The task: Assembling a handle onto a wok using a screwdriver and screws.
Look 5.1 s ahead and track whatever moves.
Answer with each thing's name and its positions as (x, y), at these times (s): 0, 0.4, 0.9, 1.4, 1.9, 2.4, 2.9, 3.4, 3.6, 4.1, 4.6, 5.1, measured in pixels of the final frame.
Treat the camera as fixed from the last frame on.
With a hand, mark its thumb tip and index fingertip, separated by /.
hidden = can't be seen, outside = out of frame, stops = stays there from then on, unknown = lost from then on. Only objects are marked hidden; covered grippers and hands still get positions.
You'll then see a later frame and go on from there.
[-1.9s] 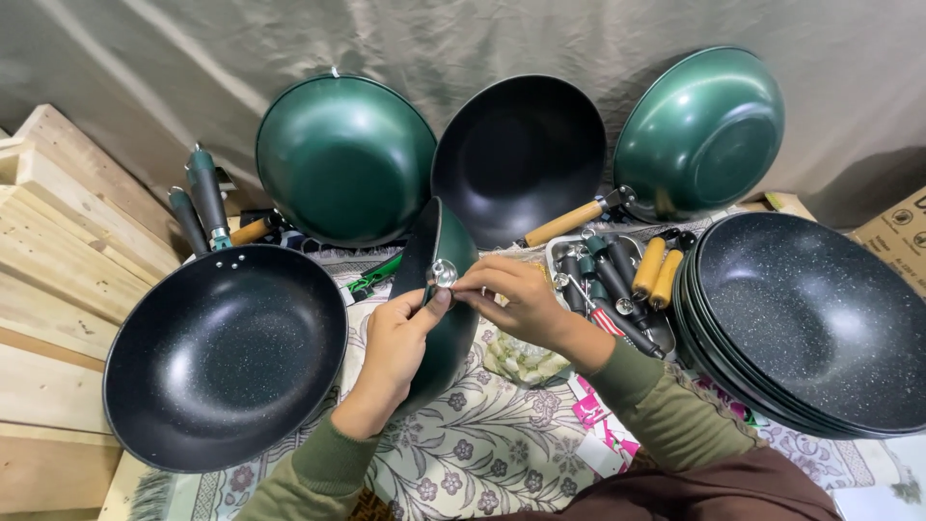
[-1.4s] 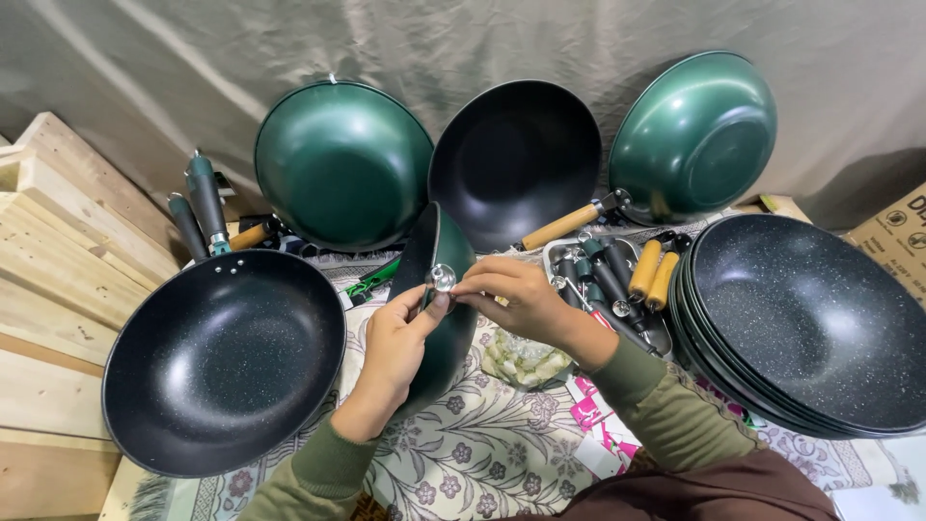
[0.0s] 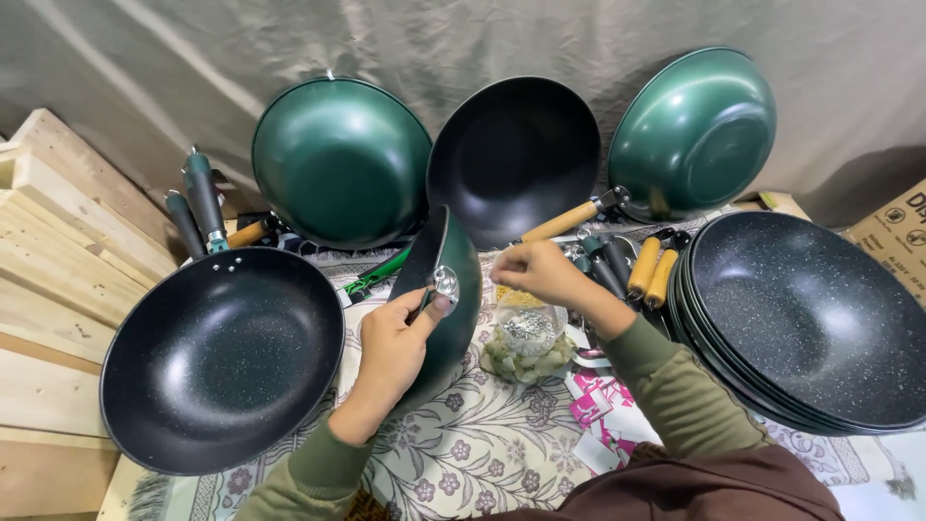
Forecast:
green wok with black interior: (437, 313) (436, 311) (436, 313) (441, 318) (444, 324) (432, 326) (429, 328) (426, 328) (425, 327) (434, 337) (436, 334) (431, 308)
shiny metal handle bracket: (444, 284) (444, 283) (443, 284) (452, 289) (459, 295) (467, 306) (467, 307) (466, 307) (462, 308) (456, 312) (453, 307) (431, 281)
left hand: (443, 297)/(443, 295) (440, 296)/(441, 296) (441, 298)/(442, 298) (451, 305)/(451, 303) (455, 311)/(458, 310) (462, 321)/(463, 321) (463, 325)/(463, 323) (462, 324)/(460, 326) (457, 323)/(457, 321) (452, 328)/(443, 338) (451, 326)/(456, 330) (437, 288)/(439, 318)
right hand: (499, 279)/(498, 276) (519, 317)/(519, 316) (519, 319)/(517, 318) (524, 293)/(524, 286) (454, 244)/(447, 233) (460, 291)/(449, 296) (458, 300)/(449, 304) (458, 301)/(444, 301) (461, 298)/(446, 299) (470, 304)/(453, 307) (455, 274)/(422, 281) (480, 218)/(471, 189)

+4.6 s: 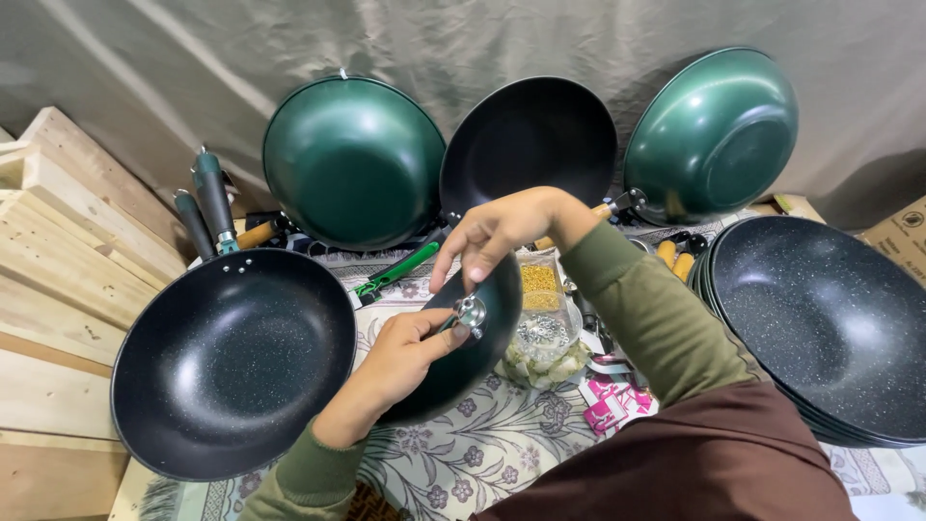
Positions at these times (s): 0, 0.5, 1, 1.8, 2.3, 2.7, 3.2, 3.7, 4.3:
green wok with black interior: (451, 339) (448, 312) stops
shiny metal handle bracket: (469, 311) (448, 284) (452, 288) (450, 286) (451, 285) (457, 288) (465, 292) stops
left hand: (467, 331)/(471, 335) (454, 292)/(456, 322) (463, 300)/(465, 326) (464, 302)/(468, 309) (465, 307)/(467, 308) (468, 313)/(473, 307) (481, 318)/(486, 306) (477, 320)/(481, 308) (479, 323)/(483, 313)
right hand: (473, 278)/(438, 284) (498, 222)/(490, 193) (537, 326)/(532, 330) (539, 327)/(540, 328) (540, 323)/(545, 325) (543, 330)/(544, 330) (490, 269)/(488, 263) (482, 278)/(476, 275) (481, 281)/(477, 276)

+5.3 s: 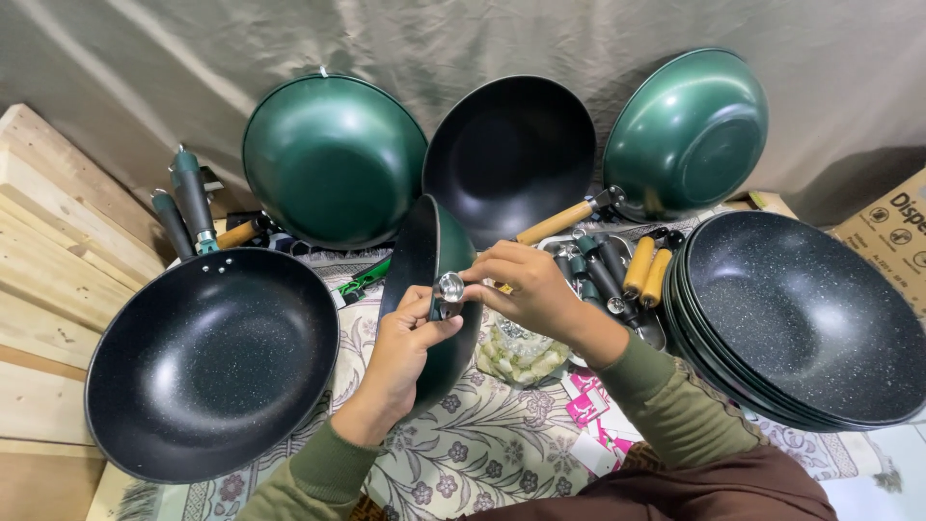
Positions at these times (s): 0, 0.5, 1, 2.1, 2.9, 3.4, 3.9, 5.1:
left hand: (462, 322)/(469, 306) (461, 320)/(465, 308) (462, 320)/(465, 307) (465, 327)/(468, 299) (471, 325)/(464, 284) (474, 326)/(461, 276) (470, 327)/(453, 272) (470, 335)/(451, 273)
right hand: (460, 286)/(465, 276) (484, 275)/(461, 263) (467, 279)/(458, 269) stops

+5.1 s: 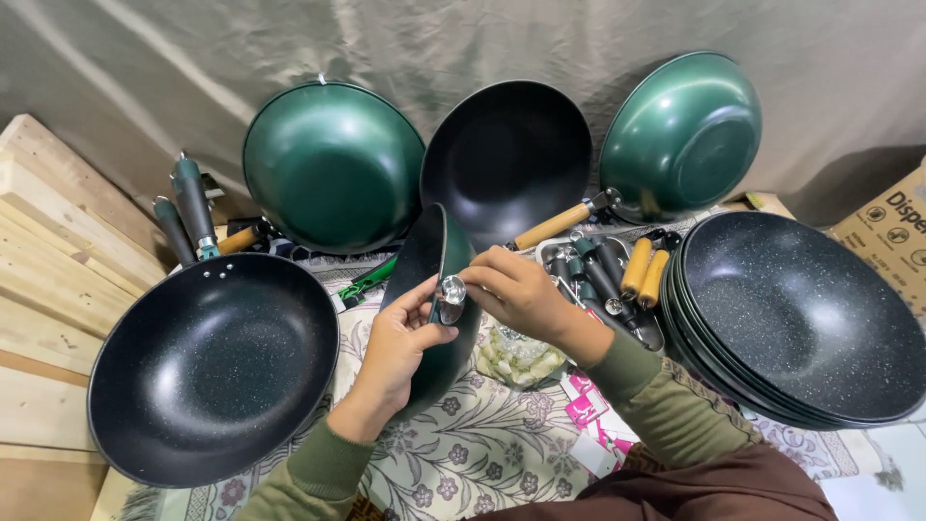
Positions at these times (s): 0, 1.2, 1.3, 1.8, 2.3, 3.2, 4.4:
shiny metal handle bracket: (451, 294) (469, 298) (469, 301) (469, 295) (461, 294) stops
left hand: (464, 337)/(445, 276) (465, 341)/(455, 292) (460, 341)/(462, 316) (436, 337)/(419, 363) stops
right hand: (464, 276)/(458, 277) (461, 285)/(457, 284) (463, 285)/(458, 285) (475, 292)/(459, 281) (512, 296)/(503, 295) (527, 314)/(504, 315) (517, 278)/(514, 273)

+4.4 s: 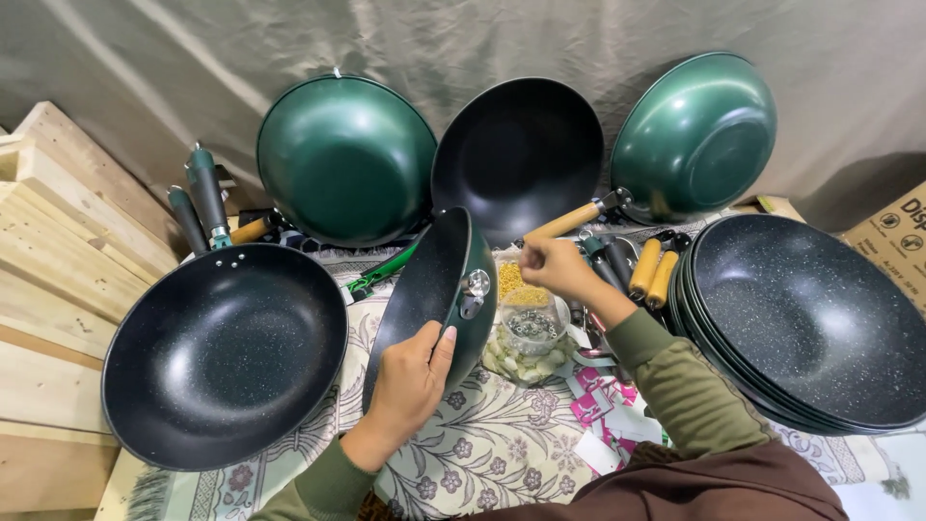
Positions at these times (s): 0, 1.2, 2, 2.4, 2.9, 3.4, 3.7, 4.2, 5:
left hand: (449, 336)/(437, 357) (452, 340)/(442, 360) (450, 337)/(438, 360) (451, 337)/(441, 361) (453, 337)/(444, 357) (450, 335)/(460, 322) (452, 335)/(462, 322) (447, 332)/(456, 308) (449, 332)/(460, 309)
right hand: (529, 275)/(526, 270) (453, 291)/(435, 300) (463, 296)/(455, 316) (462, 303)/(453, 319) (465, 304)/(455, 316) (444, 291)/(405, 299) (436, 290)/(408, 292) (509, 231)/(499, 218) (524, 317)/(516, 321)

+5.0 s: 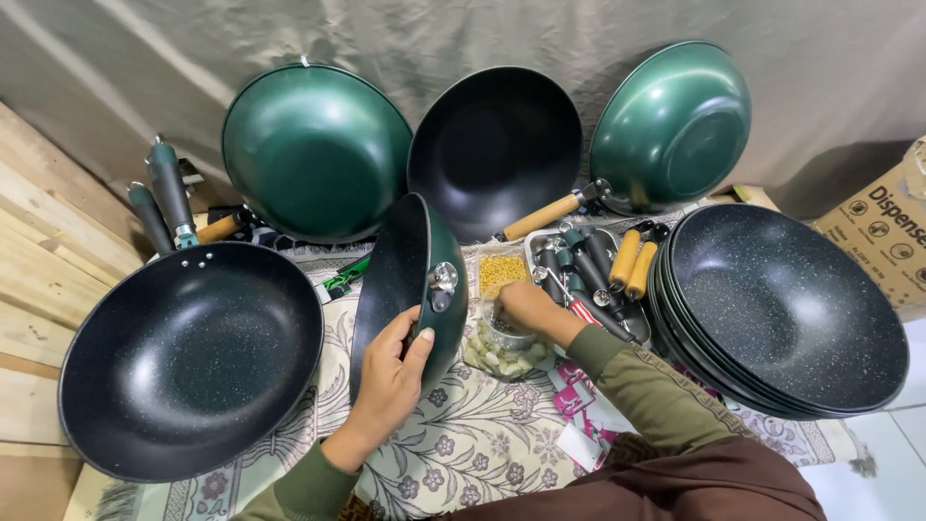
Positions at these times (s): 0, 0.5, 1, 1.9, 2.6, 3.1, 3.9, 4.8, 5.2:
left hand: (429, 333)/(439, 309) (427, 337)/(437, 312) (428, 335)/(438, 310) (429, 335)/(439, 311) (430, 337)/(438, 310) (431, 338)/(440, 309) (432, 338)/(439, 309) (432, 337)/(440, 309) (430, 313)/(451, 309)
right hand: (507, 313)/(499, 317) (509, 316)/(505, 316) (512, 315)/(508, 317) (451, 311)/(450, 303) (445, 316)/(451, 309) (452, 315)/(448, 299) (446, 313)/(445, 300) (444, 312)/(441, 300) (443, 300)/(441, 287)

